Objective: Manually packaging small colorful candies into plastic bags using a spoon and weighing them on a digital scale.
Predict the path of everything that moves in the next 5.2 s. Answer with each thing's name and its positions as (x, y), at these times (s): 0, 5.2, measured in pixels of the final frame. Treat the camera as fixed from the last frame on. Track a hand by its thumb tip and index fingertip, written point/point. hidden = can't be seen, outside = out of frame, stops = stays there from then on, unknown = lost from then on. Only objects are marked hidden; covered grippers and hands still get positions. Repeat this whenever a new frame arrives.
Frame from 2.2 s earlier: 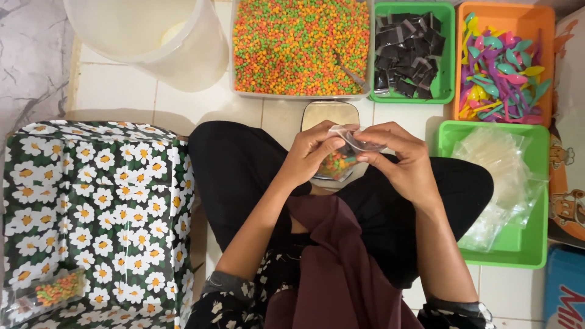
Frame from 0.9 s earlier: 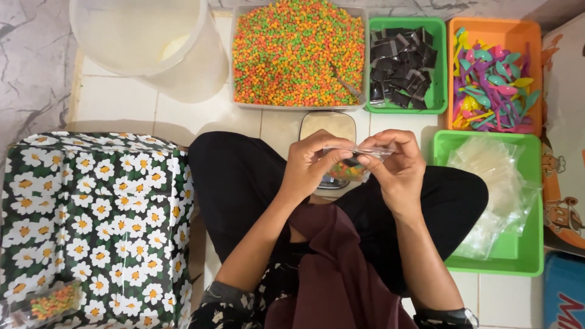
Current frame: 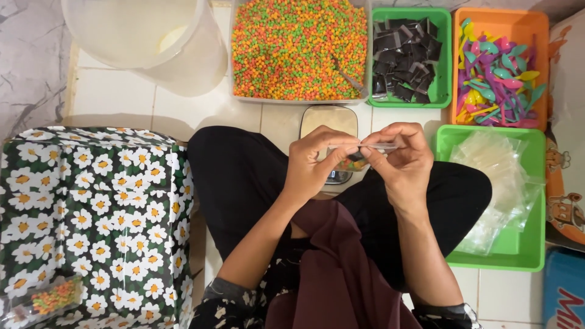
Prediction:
clear zip bag for candies: (356, 159) outside
left hand: (354, 149)/(358, 138) outside

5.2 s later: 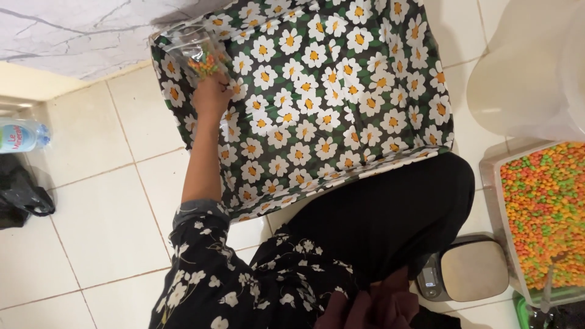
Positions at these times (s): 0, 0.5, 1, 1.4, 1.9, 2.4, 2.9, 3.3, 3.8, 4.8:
clear zip bag for candies: (201, 57) (195, 57) (257, 21) stops
left hand: (228, 92)/(223, 83) (232, 99)/(228, 88) (538, 216)/(554, 206) (531, 230)/(542, 223) (498, 200)/(502, 191) (494, 188)/(496, 177) (533, 260)/(557, 250) outside outside outside

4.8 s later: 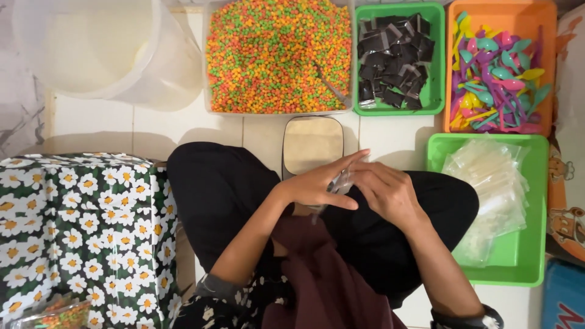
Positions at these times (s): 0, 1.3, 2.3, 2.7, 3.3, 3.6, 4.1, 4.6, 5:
clear zip bag for candies: (335, 190) (370, 160) (432, 126) (421, 125) (367, 169) (348, 178) (333, 189) (327, 188) (300, 142)
small purple plastic spoon: hidden hidden hidden (502, 57) (382, 162) (350, 178) (330, 188) (322, 187) hidden
left hand: (359, 208)/(368, 147) (383, 181)/(380, 147) (450, 146)/(444, 110) (436, 145)/(431, 113) (381, 190)/(384, 156) (363, 198)/(365, 171) (350, 204)/(352, 191) (336, 207)/(346, 181) (323, 159)/(311, 121)
right hand: (352, 175)/(351, 178) (464, 114)/(473, 116) (480, 89)/(488, 79) (514, 70)/(515, 65) (387, 161)/(391, 157) (370, 176)/(363, 178) (338, 185)/(339, 191) (338, 175)/(332, 179) (360, 119)/(370, 102)

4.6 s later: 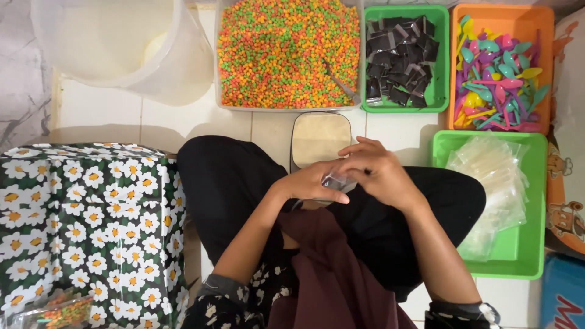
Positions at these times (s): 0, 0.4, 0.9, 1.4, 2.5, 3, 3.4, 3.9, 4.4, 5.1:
clear zip bag for candies: (335, 181) (306, 133) (244, 79) (230, 72) (251, 73) (255, 77) (256, 77) (252, 73) (256, 75) (235, 57)
metal spoon: (341, 83) (341, 83) (333, 69) (351, 100) (361, 59) (357, 83) (312, 73) (361, 77) (350, 76) (353, 91)
left hand: (343, 200)/(352, 176) (332, 153)/(322, 115) (279, 92)/(254, 68) (273, 82)/(241, 59) (287, 89)/(262, 56) (281, 92)/(267, 58) (285, 92)/(267, 57) (290, 84)/(263, 50) (282, 95)/(267, 51) (263, 87)/(267, 44)
right hand: (347, 169)/(342, 172) (364, 116)/(374, 100) (347, 66)/(340, 63) (376, 81)/(371, 75) (383, 47)/(384, 32) (385, 70)/(380, 62) (324, 56)/(321, 41) (368, 66)/(367, 54) (373, 58)/(372, 47) (354, 79)/(362, 57)

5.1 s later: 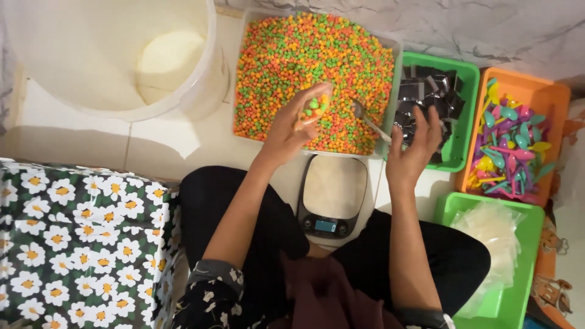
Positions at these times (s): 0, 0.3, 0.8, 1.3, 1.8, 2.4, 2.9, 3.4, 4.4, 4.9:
clear zip bag for candies: (313, 111) (338, 162) (369, 229) (376, 202) (349, 192) (349, 193) (349, 193) (349, 193) (361, 235) (355, 207)
small purple plastic spoon: hidden (314, 175) (333, 213) (345, 196) (332, 188) (332, 188) (332, 188) (332, 188) hidden hidden
left hand: (320, 135)/(327, 83) (297, 156)/(356, 113) (326, 210)/(364, 143) (285, 181)/(279, 159) (297, 185)/(296, 166) (298, 185)/(298, 170) (297, 187)/(297, 172) (297, 187)/(297, 172) (364, 261)/(379, 227) (373, 229)/(373, 192)
right hand: (395, 127)/(412, 109) (370, 139)/(368, 124) (390, 181)/(394, 174) (405, 193)/(408, 190) (372, 194)/(381, 186) (432, 180)/(440, 183) (425, 185)/(427, 189) (384, 184)/(395, 174) (382, 260)/(385, 259) (448, 158)/(455, 151)

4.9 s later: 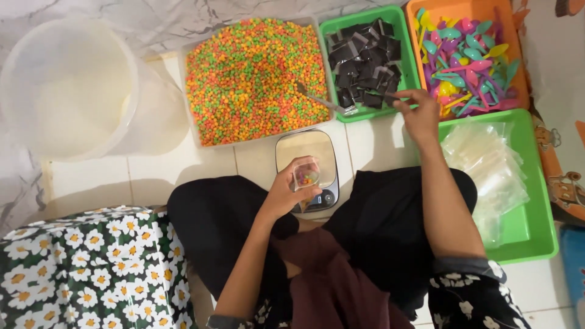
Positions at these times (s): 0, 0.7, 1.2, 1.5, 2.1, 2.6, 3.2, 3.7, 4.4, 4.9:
clear zip bag for candies: (306, 179) (334, 144) (345, 141) (348, 147) (341, 177) (332, 220) (330, 226) (331, 226) (340, 214) (338, 204)
small purple plastic spoon: hidden hidden hidden (343, 138) hidden hidden hidden (314, 243) (328, 236) hidden
small black sachet: hidden hidden (380, 80) (384, 77) (362, 152) (340, 221) (337, 222) (339, 217) (341, 206) (339, 202)
left hand: (322, 192)/(315, 160) (353, 156)/(343, 125) (364, 153)/(357, 122) (356, 145)/(360, 120) (334, 187)/(361, 160) (328, 224)/(360, 199) (327, 209)/(357, 205) (348, 217)/(354, 186) (340, 197)/(341, 184) (339, 194)/(338, 182)
right hand: (393, 104)/(394, 95) (385, 76)/(385, 73) (378, 81)/(383, 79) (388, 83)/(390, 81) (383, 153)/(385, 150) (343, 223)/(345, 218) (367, 217)/(335, 219) (349, 213)/(340, 210) (345, 193)/(351, 180) (341, 190)/(359, 169)

